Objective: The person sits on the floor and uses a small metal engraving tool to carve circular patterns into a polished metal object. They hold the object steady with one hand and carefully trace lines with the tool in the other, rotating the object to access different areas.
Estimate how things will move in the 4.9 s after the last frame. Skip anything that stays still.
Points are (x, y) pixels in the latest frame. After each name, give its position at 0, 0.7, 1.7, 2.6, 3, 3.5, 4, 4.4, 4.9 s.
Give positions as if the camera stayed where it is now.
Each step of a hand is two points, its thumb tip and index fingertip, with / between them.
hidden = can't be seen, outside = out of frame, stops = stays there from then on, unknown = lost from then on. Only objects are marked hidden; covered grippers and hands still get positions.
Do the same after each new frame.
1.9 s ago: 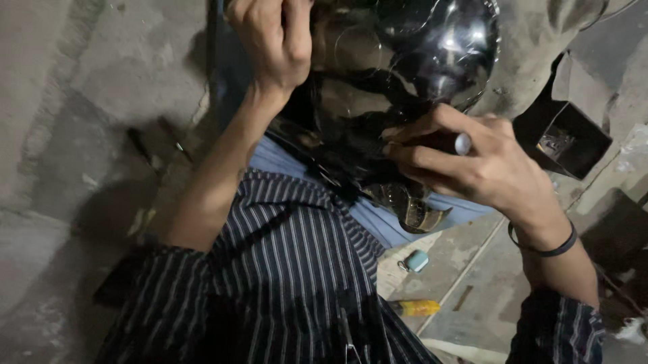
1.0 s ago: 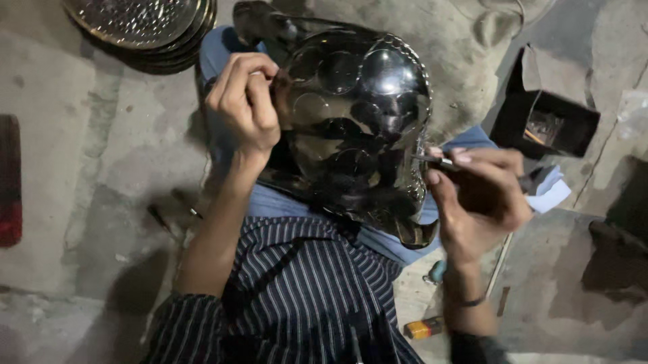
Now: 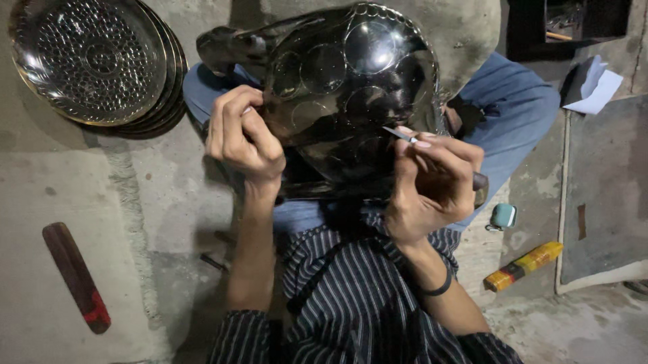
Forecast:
glossy black metal elephant figurine: (349, 101) (351, 104) (354, 103) (355, 101) (355, 101) (355, 99) (349, 108) (342, 114) (341, 121)
metal engraving tool with dark handle: (433, 153) (438, 152) (442, 154) (433, 158) (424, 167) (410, 175) (449, 16) (309, 18) (309, 36)
left hand: (247, 105)/(255, 95) (247, 106)/(257, 96) (250, 110)/(260, 99) (251, 109)/(260, 98) (252, 110)/(261, 98) (251, 106)/(261, 96) (249, 104)/(255, 93) (242, 115)/(242, 102) (237, 123)/(239, 112)
right hand: (405, 143)/(423, 145) (413, 140)/(425, 143) (415, 143)/(426, 144) (402, 144)/(417, 149) (394, 154)/(405, 156) (374, 163)/(387, 163) (423, 43)/(426, 15) (324, 74)/(302, 64) (333, 81)/(320, 76)

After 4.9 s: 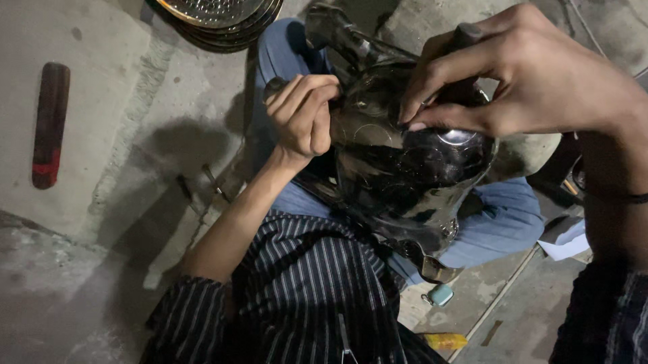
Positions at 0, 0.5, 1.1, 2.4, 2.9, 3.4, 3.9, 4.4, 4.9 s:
metal engraving tool with dark handle: (440, 76) (434, 72) (434, 73) (442, 73) (452, 80) (459, 82) (464, 88) (609, 136) (508, 228)
left hand: (323, 98)/(329, 89) (322, 100)/(328, 91) (319, 99)/(326, 90) (319, 96)/(326, 86) (318, 94)/(326, 86) (318, 94)/(326, 86) (316, 96)/(325, 86) (318, 92)/(327, 86) (321, 82)/(329, 78)
right hand: (432, 123)/(424, 112) (427, 123)/(417, 111) (429, 126)/(418, 115) (432, 129)/(423, 111) (444, 136)/(434, 118) (453, 139)/(440, 119) (455, 143)/(441, 126) (554, 145)/(564, 114) (548, 227)/(510, 226)

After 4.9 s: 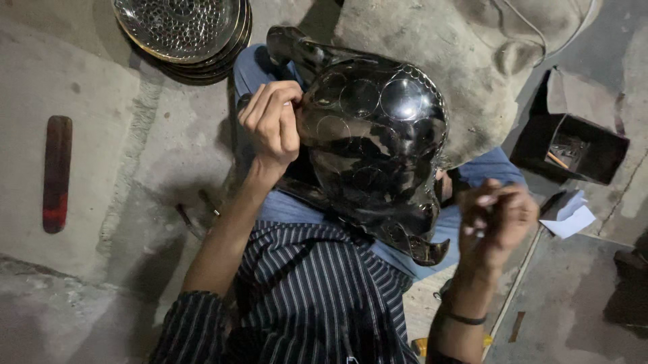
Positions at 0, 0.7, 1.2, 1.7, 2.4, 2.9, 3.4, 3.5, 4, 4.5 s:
glossy black metal elephant figurine: (370, 144) (376, 144) (384, 143) (389, 143) (395, 143) (383, 138) (373, 133) (381, 136) (424, 156) (430, 161)
metal engraving tool with dark handle: (488, 207) (487, 190) (479, 168) (472, 159) (517, 187) (470, 223) (467, 218) (470, 227) (496, 244) (588, 250)
left hand: (287, 99)/(294, 94) (277, 99)/(282, 90) (271, 97)/(281, 90) (275, 97)/(287, 91) (272, 98)/(279, 84) (257, 100)/(265, 88) (252, 87)/(261, 77) (260, 83)/(269, 73) (315, 114)/(316, 93) (289, 124)/(294, 93)
right hand: (524, 199)/(491, 205) (522, 178)/(483, 184) (450, 187)/(486, 155) (444, 172)/(474, 148) (518, 140)/(505, 158) (435, 232)/(441, 218) (435, 220)/(452, 214) (439, 225)/(449, 219) (466, 241)/(476, 237) (536, 229)/(561, 220)

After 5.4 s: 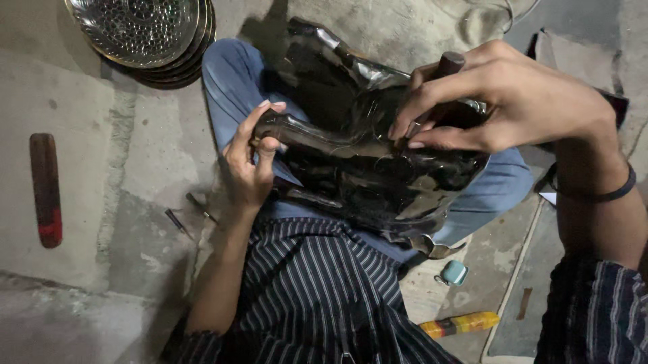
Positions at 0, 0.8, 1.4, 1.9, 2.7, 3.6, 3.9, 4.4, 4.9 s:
metal engraving tool with dark handle: (430, 93) (421, 106) (541, 219) (429, 214) (429, 216) (428, 213) (420, 211) stops
left hand: (274, 138)/(265, 104) (267, 144)/(256, 106) (271, 138)/(262, 110) (313, 94)/(319, 95) (306, 100)/(310, 105) (315, 105)/(317, 113) stops
right hand: (429, 145)/(409, 131) (418, 155)/(407, 142) (511, 202)/(617, 206) (420, 194)/(435, 203) (426, 194)/(438, 199) (426, 193)/(437, 198) (417, 192)/(430, 197) stops

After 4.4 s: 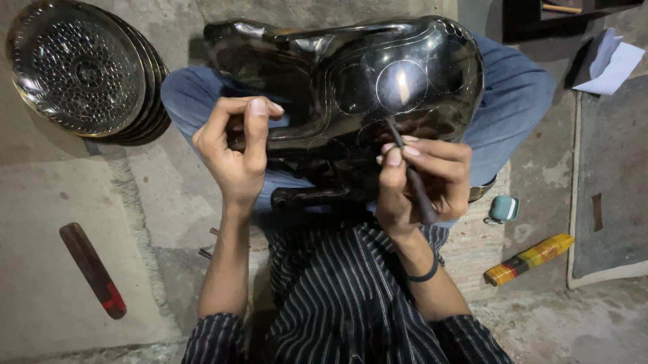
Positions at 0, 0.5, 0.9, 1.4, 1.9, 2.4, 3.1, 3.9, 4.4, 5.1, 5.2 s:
glossy black metal elephant figurine: (380, 105) (381, 105) (383, 102) (384, 98) (389, 96) (388, 94) (388, 94) (389, 94) (386, 94) (380, 93) (379, 92)
metal engraving tool with dark handle: (411, 171) (411, 171) (406, 171) (417, 172) (428, 158) (425, 158) (421, 162) (421, 162) (415, 165) (406, 166) (408, 162)
right hand: (399, 150)/(414, 152) (399, 150)/(412, 150) (393, 150)/(405, 150) (392, 157)/(434, 144) (399, 146)/(424, 151) (388, 140)/(406, 147) (384, 140)/(397, 154) (383, 141)/(399, 155) (379, 144)/(393, 157) (370, 150)/(384, 159) (370, 145)/(385, 156)

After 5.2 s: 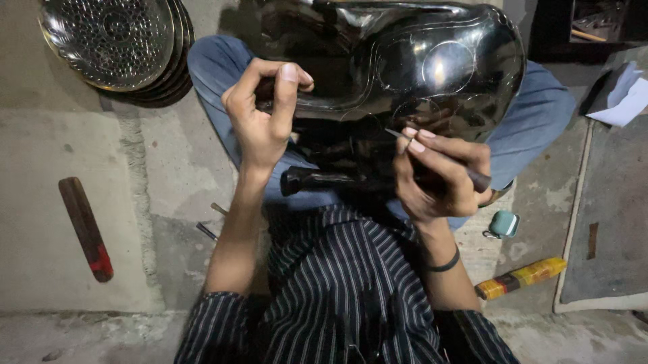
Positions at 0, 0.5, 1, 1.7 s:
glossy black metal elephant figurine: (415, 86) (410, 78) (432, 123) (432, 123)
metal engraving tool with dark handle: (436, 157) (447, 194) (530, 211) (521, 207)
left hand: (290, 68)/(297, 75) (289, 51)/(282, 48) outside outside
right hand: (399, 137)/(415, 148) (416, 180)/(438, 183) (538, 224)/(529, 203) (524, 216)/(513, 197)

